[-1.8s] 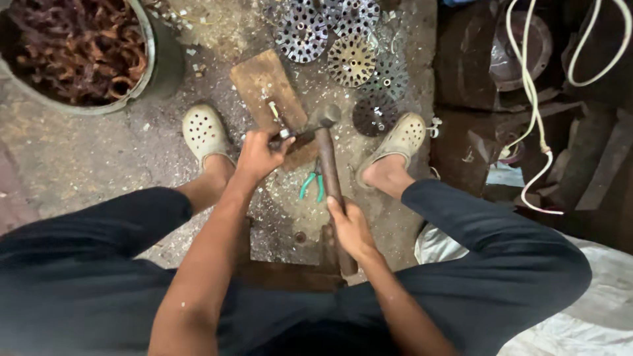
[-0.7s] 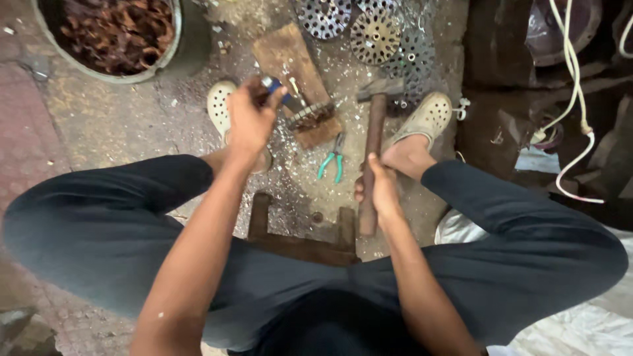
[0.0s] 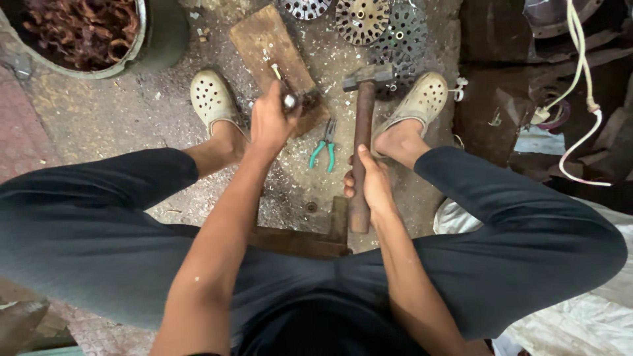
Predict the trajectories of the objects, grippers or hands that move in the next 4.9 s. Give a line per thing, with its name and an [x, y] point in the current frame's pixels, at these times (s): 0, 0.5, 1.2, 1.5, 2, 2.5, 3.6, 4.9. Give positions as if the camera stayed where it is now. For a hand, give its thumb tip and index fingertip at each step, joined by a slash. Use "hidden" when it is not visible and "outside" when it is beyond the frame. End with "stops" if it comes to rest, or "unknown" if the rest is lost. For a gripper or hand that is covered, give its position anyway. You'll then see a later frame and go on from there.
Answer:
wooden-handled hammer: [363, 136] [360, 135] [347, 121] [344, 131] [377, 129] [372, 172] [359, 157] [379, 151]
blue-handled chisel: [290, 102] [294, 105] [302, 100] [300, 104] [295, 106] [256, 81] [293, 108] [289, 56]
left hand: [298, 100]/[286, 92] [302, 101]/[300, 94] [303, 113]/[299, 111] [302, 110]/[297, 113] [310, 104]/[303, 97] [280, 82]/[272, 74] [289, 114]/[297, 104] [288, 75]/[287, 70]
right hand: [363, 147]/[353, 164] [360, 179]/[368, 176] [360, 172]/[373, 148] [359, 175]/[375, 159] [384, 180]/[387, 183] [372, 193]/[370, 206] [362, 195]/[366, 204] [374, 182]/[371, 194]

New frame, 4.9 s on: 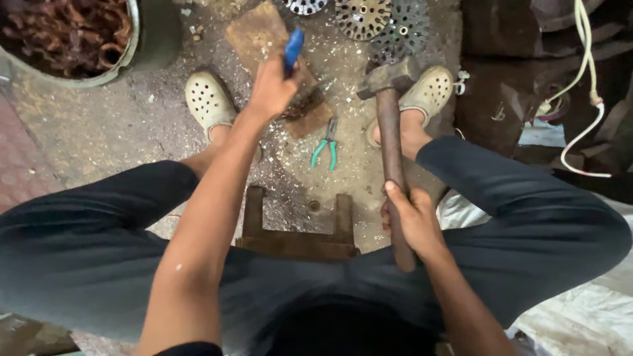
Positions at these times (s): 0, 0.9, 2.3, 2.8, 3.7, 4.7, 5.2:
wooden-handled hammer: [392, 153] [389, 152] [387, 162] [383, 161] [382, 158] [361, 143] [358, 130]
blue-handled chisel: [292, 54] [275, 84] [282, 91] [277, 89] [281, 85] [295, 93] [306, 98]
left hand: [291, 74]/[290, 69] [281, 106]/[272, 90] [283, 95]/[277, 89] [281, 95]/[273, 91] [291, 98]/[287, 83] [302, 105]/[292, 98] [302, 118]/[301, 105]
right hand: [388, 186]/[383, 197] [384, 185]/[382, 196] [386, 184]/[379, 197] [383, 183]/[376, 199] [376, 187]/[376, 198] [364, 192]/[374, 174] [359, 183]/[370, 176]

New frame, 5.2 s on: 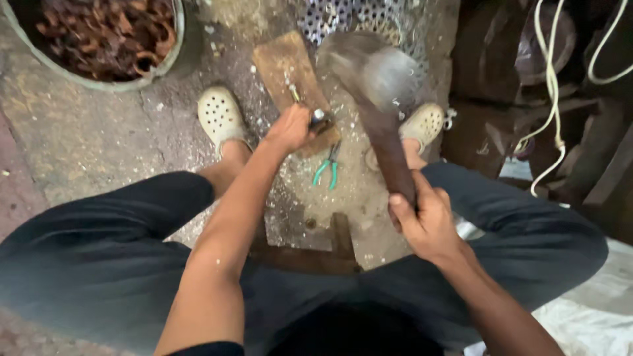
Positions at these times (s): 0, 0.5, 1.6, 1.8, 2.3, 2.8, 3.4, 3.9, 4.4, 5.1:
wooden-handled hammer: [389, 148] [409, 160] [371, 172] [407, 160] [388, 172] [396, 171] [390, 167] [358, 172] [358, 166] [356, 171]
blue-handled chisel: [315, 118] [320, 123] [307, 136] [311, 131] [309, 90] [303, 109] [309, 124] hidden hidden hidden
left hand: [310, 136]/[310, 124] [315, 139]/[310, 128] [303, 144]/[318, 124] [309, 139]/[318, 123] [316, 103]/[306, 97] [311, 114]/[305, 109] [319, 111]/[310, 99] [316, 134]/[314, 106] [317, 129]/[313, 109] [318, 136]/[316, 117]
right hand: [390, 194]/[395, 190] [386, 200]/[387, 197] [382, 207]/[383, 206] [409, 205]/[400, 207] [392, 190]/[382, 205] [398, 187]/[385, 202] [391, 190]/[382, 203] [369, 206]/[377, 200] [371, 205]/[378, 199] [371, 213]/[380, 200]

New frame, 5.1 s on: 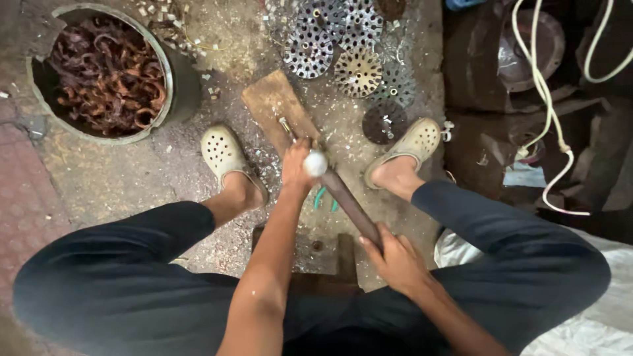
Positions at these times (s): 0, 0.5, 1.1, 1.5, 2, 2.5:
wooden-handled hammer: [348, 203] [378, 184] [390, 225] stops
blue-handled chisel: hidden [310, 153] [287, 153] [267, 135] [273, 148] [289, 154]
left hand: [317, 165]/[314, 146] [315, 159]/[309, 145] [304, 142]/[300, 146] [285, 122]/[287, 127] [289, 146]/[285, 142] [299, 154]/[295, 148]
right hand: [364, 245]/[375, 229] [384, 228]/[391, 220] [392, 252]/[385, 261] [392, 251]/[385, 258] [395, 248]/[384, 259] [393, 245]/[383, 258]

